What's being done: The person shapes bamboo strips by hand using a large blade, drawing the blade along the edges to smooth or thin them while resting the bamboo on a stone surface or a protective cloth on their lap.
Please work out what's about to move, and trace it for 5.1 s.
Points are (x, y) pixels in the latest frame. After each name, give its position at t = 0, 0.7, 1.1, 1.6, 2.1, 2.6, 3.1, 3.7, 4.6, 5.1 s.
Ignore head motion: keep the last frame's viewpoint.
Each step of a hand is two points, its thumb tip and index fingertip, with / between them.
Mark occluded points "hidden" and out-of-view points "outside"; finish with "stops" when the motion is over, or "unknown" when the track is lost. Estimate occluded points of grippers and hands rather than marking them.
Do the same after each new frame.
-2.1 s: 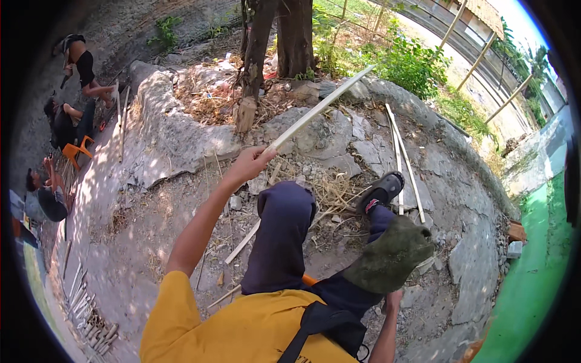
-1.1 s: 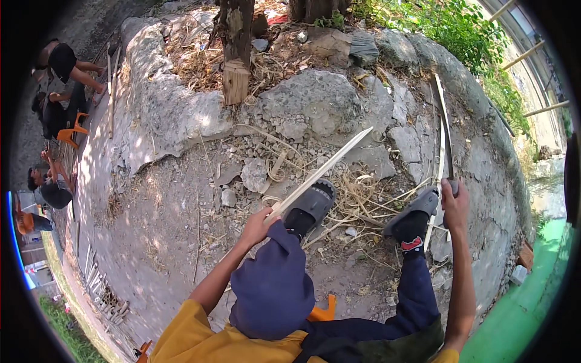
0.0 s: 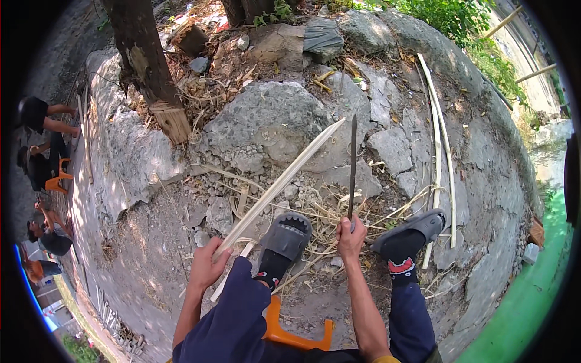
pointed bamboo strip: (268, 196) (251, 198) (241, 205) (252, 210) (246, 206) (249, 214) (265, 202) (255, 196) stops
machete: (352, 177) (297, 139) (287, 132) (281, 138) (279, 137) (282, 125) (282, 127) (276, 127) (269, 125) (265, 115)
left hand: (231, 248)/(225, 246) (220, 251)/(223, 248) (203, 264)/(197, 255) (217, 260)/(209, 257) (238, 209)/(251, 233) (242, 209)/(265, 224) (270, 193)/(274, 204) (263, 188)/(266, 201) (257, 187)/(260, 206) (256, 184)/(259, 204)
right hand: (345, 215)/(342, 221) (304, 178)/(310, 180) (302, 172)/(308, 173) (294, 178)/(301, 177) (291, 175)/(297, 175) (297, 169)/(304, 169) (298, 169)/(302, 169) (294, 172)/(300, 165) (288, 168)/(290, 161) (284, 161)/(286, 158)

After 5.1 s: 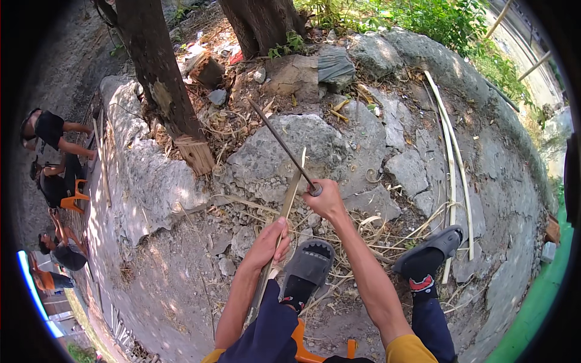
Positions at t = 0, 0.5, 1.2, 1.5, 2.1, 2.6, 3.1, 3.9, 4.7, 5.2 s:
machete: (285, 148) (285, 152) (283, 147) (291, 141) (294, 132) (291, 153) (288, 158) (281, 155) (282, 142) (292, 149)
right hand: (305, 191)/(307, 188) (299, 196)/(301, 192) (300, 192)/(303, 189) (300, 188)/(307, 187) (305, 178)/(312, 178) (308, 196)/(315, 196) (309, 199)/(313, 194) (303, 198)/(310, 194) (300, 185)/(306, 184) (304, 191)/(309, 190)

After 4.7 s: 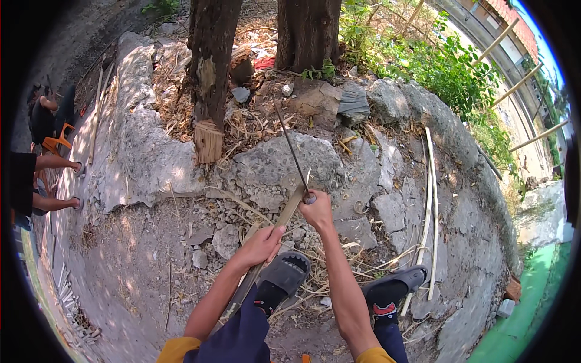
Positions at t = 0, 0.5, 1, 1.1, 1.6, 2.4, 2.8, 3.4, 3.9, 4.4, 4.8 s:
machete: (293, 155) (299, 164) (295, 152) (293, 155) (297, 153) (301, 159) (299, 163) (312, 156) (319, 174) (306, 162) (297, 163)
right hand: (299, 199)/(304, 199) (300, 204)/(304, 205) (301, 199)/(306, 199) (297, 201)/(301, 201) (301, 197)/(304, 196) (296, 204)/(300, 205) (296, 205)/(300, 208) (298, 201)/(301, 203) (303, 222)/(307, 224) (299, 207)/(302, 208) (295, 206)/(299, 206)

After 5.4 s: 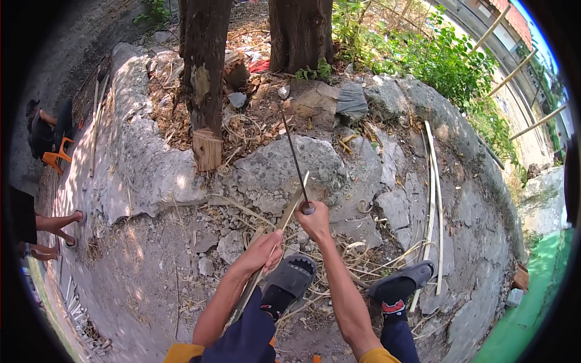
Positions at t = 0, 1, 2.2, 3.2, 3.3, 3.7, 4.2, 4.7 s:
pointed bamboo strip: (277, 233) (277, 232) (271, 231) (272, 232) (274, 232) (269, 248) (273, 267) (184, 285)
machete: (295, 161) (288, 164) (281, 164) (280, 168) (283, 164) (300, 147) (338, 160) hidden
left hand: (279, 229)/(279, 245) (278, 226)/(276, 243) (271, 222)/(271, 239) (270, 221)/(271, 239) (271, 221)/(273, 239) (276, 222)/(279, 239) (295, 218)/(293, 237) (221, 306)/(224, 271)
right hand: (296, 208)/(300, 207) (295, 204)/(301, 204) (294, 205)/(295, 199) (296, 204)/(297, 196) (297, 202)/(299, 195) (302, 191)/(307, 190) (336, 200)/(339, 199) (459, 269)/(469, 256)

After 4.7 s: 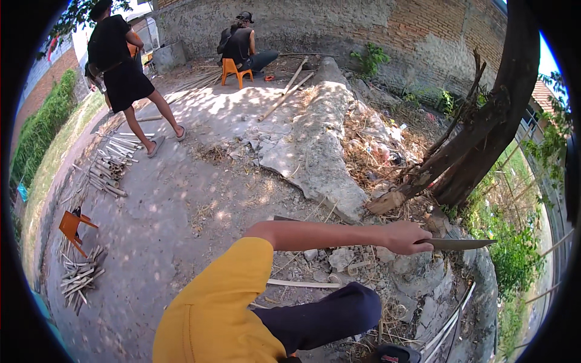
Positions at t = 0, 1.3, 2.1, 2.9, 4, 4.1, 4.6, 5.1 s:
pointed bamboo strip: (399, 240) outside outside outside outside outside outside outside
left hand: (429, 249)/(423, 245) outside outside outside outside outside outside outside

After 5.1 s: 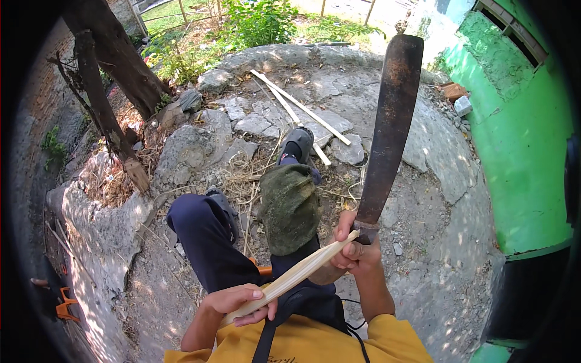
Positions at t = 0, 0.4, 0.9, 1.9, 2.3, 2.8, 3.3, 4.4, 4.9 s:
pointed bamboo strip: (277, 288) (275, 271) (269, 247) (265, 238) (265, 241) (259, 245) (261, 244) (267, 250) (268, 251)
machete: (386, 150) (384, 147) (247, 208) (241, 225) (240, 227) (236, 238) (233, 270) (232, 290) (225, 268)
left hand: (261, 289)/(270, 317) (274, 278)/(269, 290) (273, 249)/(271, 257) (266, 236)/(264, 259) (264, 235)/(263, 259) (258, 232)/(259, 253) (260, 226)/(269, 242) (265, 227)/(276, 236) (263, 228)/(271, 236)
right hand: (349, 245)/(339, 234) (342, 220)/(350, 187) (299, 230)/(308, 207) (292, 234)/(300, 213) (291, 236)/(302, 219) (290, 245)/(300, 228) (287, 274)/(299, 257) (278, 281)/(289, 267) (282, 272)/(291, 257)

